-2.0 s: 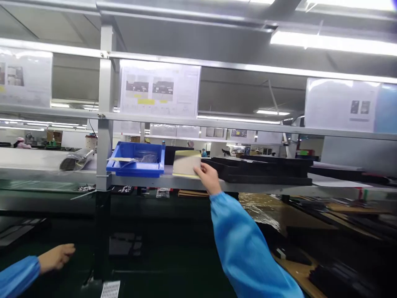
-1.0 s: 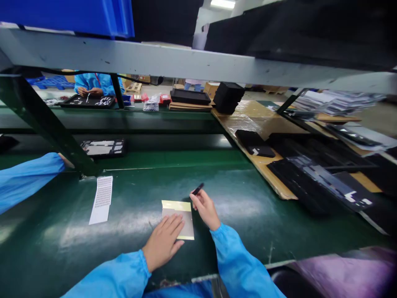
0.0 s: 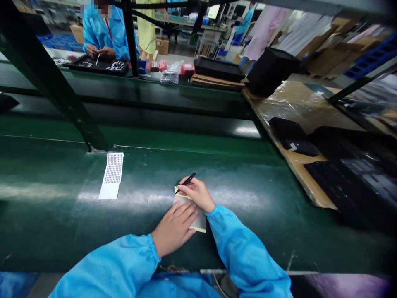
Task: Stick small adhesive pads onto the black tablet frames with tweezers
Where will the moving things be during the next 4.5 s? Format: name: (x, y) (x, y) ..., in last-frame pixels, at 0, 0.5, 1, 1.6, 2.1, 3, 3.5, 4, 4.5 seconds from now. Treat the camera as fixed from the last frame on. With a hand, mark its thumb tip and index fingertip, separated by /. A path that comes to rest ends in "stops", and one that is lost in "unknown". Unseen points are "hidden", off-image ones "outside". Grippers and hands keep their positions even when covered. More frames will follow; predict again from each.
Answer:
yellow-edged adhesive pad sheet: (190, 209) (190, 209) (191, 209) (159, 175) stops
black tweezers: (185, 183) (186, 183) (193, 179) (202, 180) (349, 222) (208, 185) (207, 185) (337, 200) (285, 203)
black tablet frame: hidden hidden hidden (285, 202) (285, 202) (285, 202) (285, 202) (279, 199) (235, 191)
left hand: (196, 231)/(201, 212) (197, 231)/(201, 212) (197, 231)/(200, 214) (165, 187)/(164, 176) (208, 240)/(216, 230) (204, 236)/(207, 233) (205, 236)/(207, 233) (217, 232)/(221, 230) (215, 208)/(215, 190)
right hand: (177, 187)/(181, 184) (177, 187)/(180, 185) (187, 179)/(189, 180) (194, 178)/(195, 177) (322, 204)/(315, 202) (202, 186)/(203, 183) (201, 187)/(202, 184) (322, 194)/(319, 190) (279, 198)/(273, 192)

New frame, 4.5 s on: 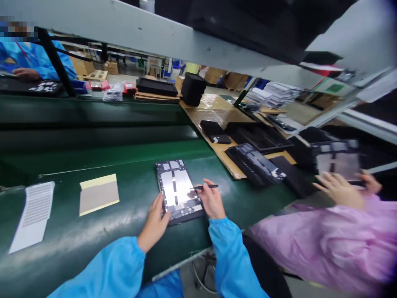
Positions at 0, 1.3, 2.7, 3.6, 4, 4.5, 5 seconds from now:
black tweezers: (205, 187) (149, 210) (155, 216) stops
black tablet frame: (178, 190) (138, 198) stops
left hand: (166, 211)/(163, 194) (137, 237)/(132, 223) (137, 238)/(133, 223) (135, 237)/(134, 224) (137, 242)/(137, 235) (140, 243)/(139, 234) (141, 242)/(139, 231)
right hand: (204, 184)/(203, 181) (144, 216)/(146, 213) (149, 221)/(149, 220) stops

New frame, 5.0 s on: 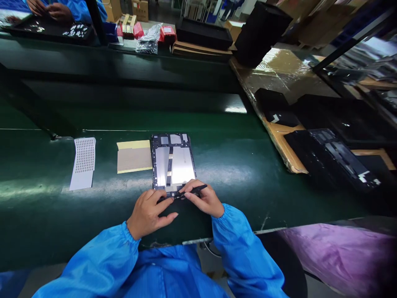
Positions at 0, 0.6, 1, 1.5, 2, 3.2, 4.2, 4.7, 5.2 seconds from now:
black tweezers: (193, 190) (194, 192) (196, 191) (196, 193) (197, 189) (183, 185) (152, 139) (136, 138) (147, 127)
left hand: (175, 210)/(172, 200) (177, 211)/(173, 200) (175, 210)/(172, 200) (173, 209)/(172, 202) (171, 206)/(171, 201) (172, 207)/(172, 202) (139, 168)/(141, 160) unknown
right hand: (186, 194)/(185, 193) (186, 195)/(185, 194) (188, 195)/(189, 194) (188, 196)/(188, 197) (191, 192)/(188, 189) (178, 190)/(175, 190) (145, 144)/(150, 139) (129, 143)/(134, 139) (137, 134)/(143, 130)

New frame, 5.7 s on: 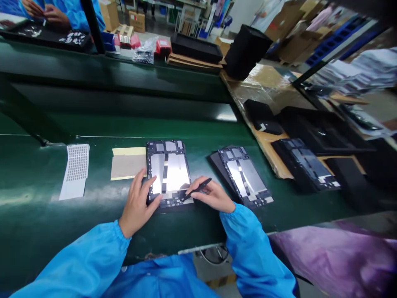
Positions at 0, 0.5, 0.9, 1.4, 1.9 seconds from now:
left hand: (160, 195)/(159, 180) (169, 200)/(171, 204) (167, 204)/(169, 200) (169, 208)/(170, 198) (170, 208)/(170, 198)
right hand: (193, 196)/(195, 191) (187, 198)/(188, 193) (188, 201)/(189, 197) (188, 202)/(188, 199) (187, 203)/(187, 201)

